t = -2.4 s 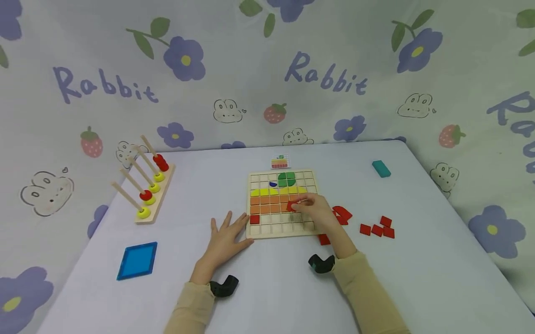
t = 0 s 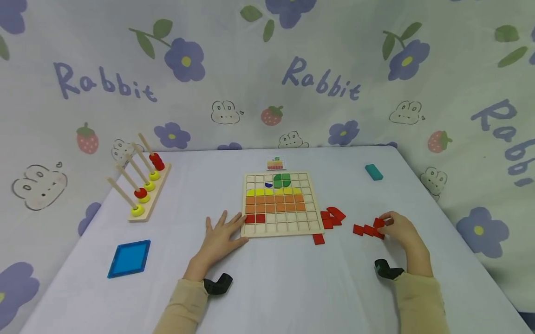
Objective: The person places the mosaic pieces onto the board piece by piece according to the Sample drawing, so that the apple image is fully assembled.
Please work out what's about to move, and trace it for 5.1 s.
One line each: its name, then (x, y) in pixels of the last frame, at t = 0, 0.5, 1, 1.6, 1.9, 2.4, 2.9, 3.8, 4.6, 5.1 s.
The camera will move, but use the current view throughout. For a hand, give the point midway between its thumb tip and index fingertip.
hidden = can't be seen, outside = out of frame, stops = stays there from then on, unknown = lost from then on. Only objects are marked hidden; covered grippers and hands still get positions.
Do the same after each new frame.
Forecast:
red square tile: (379, 223) (376, 224) (369, 212) (277, 214) (271, 217) stops
red square tile: (339, 214) (339, 214) (339, 214) (339, 214) (339, 214) (339, 214) (337, 213) (335, 210) (284, 215) (282, 217)
right hand: (379, 228) (378, 227) (368, 214) (275, 213) (268, 217) (269, 219) (313, 204) (335, 211) (280, 215) (279, 217)

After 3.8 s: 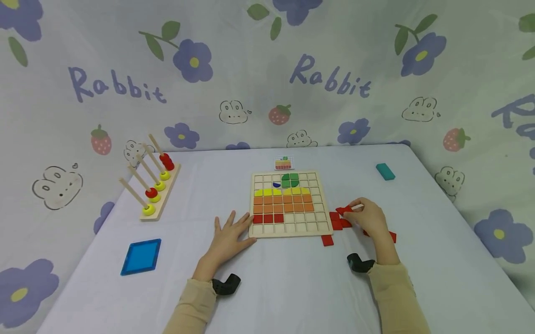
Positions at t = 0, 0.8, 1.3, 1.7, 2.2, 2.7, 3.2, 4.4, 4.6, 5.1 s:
red square tile: (344, 211) (291, 216) stops
red square tile: (334, 216) (334, 216) (334, 216) (334, 216) (334, 216) (336, 216) (336, 209) (300, 216) stops
right hand: (344, 212) (288, 215) (286, 218) (304, 212) (344, 222) (330, 219) (331, 209) (305, 211) (329, 210) (333, 228)

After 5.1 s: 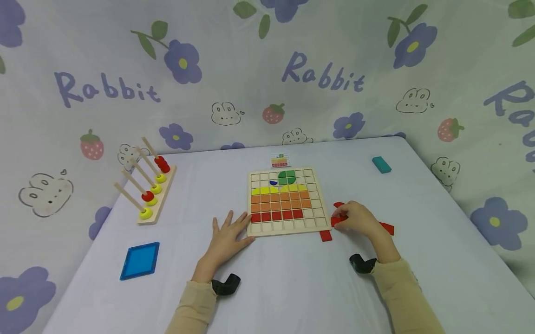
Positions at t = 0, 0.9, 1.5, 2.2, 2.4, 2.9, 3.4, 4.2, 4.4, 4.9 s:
red square tile: (336, 221) (311, 209) (306, 213) (295, 209) stops
red quarter-circle tile: (338, 205) (338, 205) (338, 205) (338, 205) (338, 206) (335, 200) (271, 209) (254, 225) stops
right hand: (331, 224) (307, 209) (304, 215) (335, 199) (337, 205) (331, 204) (264, 212) (247, 227) stops

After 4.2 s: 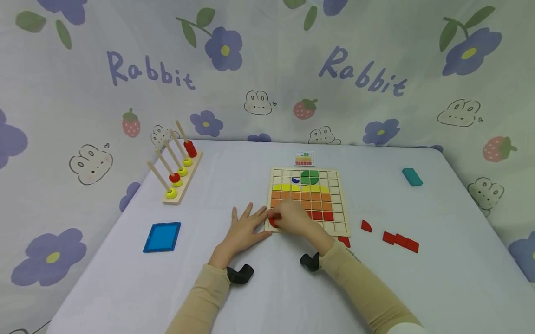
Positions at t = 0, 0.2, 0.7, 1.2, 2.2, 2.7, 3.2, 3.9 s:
red square tile: (413, 246) (413, 246) (413, 246) (413, 246) (413, 238) (353, 212) (292, 221) (286, 222)
right hand: (266, 222) (266, 224) (269, 223) (333, 206) (405, 242) (346, 213) (286, 229) (281, 228)

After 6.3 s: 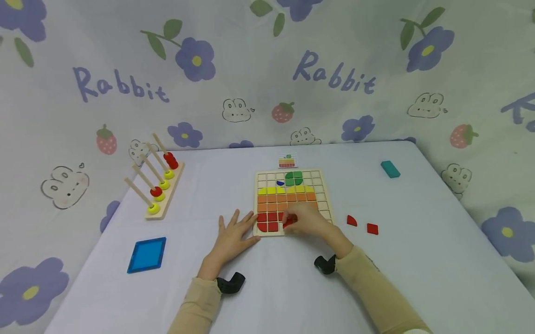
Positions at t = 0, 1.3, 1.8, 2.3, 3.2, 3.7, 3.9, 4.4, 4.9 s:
red square tile: (373, 228) (373, 228) (373, 228) (369, 224) (294, 225) stops
right hand: (279, 230) (313, 217) (363, 220) (362, 225) (288, 231) (299, 227) (318, 231) (327, 243) (329, 246)

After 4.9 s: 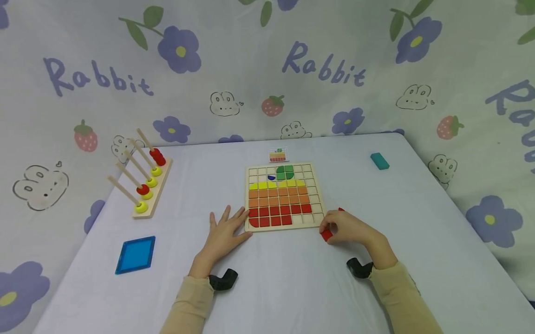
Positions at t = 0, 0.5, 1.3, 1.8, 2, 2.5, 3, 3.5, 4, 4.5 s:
red square tile: (326, 235) (322, 236) (296, 219) stops
red quarter-circle tile: (341, 210) (341, 210) (341, 210) (341, 210) (341, 212) (336, 209) (310, 215) stops
right hand: (321, 240) (315, 240) (293, 226) (337, 206) (336, 213) (329, 213) (302, 222) (307, 223) (308, 219) (306, 210)

